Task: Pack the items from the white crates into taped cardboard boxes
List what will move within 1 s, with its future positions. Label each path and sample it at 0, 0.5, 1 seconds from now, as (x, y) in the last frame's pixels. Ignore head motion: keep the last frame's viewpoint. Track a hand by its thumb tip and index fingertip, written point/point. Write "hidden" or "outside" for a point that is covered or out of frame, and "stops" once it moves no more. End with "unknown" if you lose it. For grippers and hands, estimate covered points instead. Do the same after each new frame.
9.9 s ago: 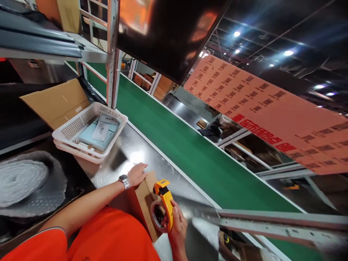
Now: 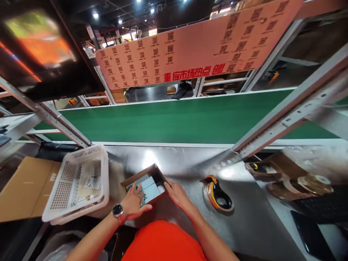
left hand: (150, 206)/(143, 194) (105, 180)/(107, 180) (96, 180)/(92, 185)
right hand: (164, 181)/(162, 187) (166, 178)/(164, 173) (165, 178)/(162, 175)

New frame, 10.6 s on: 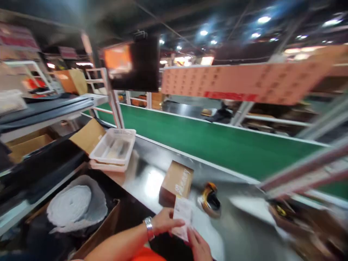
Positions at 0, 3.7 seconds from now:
white shipping label: (182, 218) (180, 185)
left hand: (188, 225)/(183, 223) (173, 209)/(183, 197)
right hand: (176, 221)/(175, 223) (200, 217)/(197, 213)

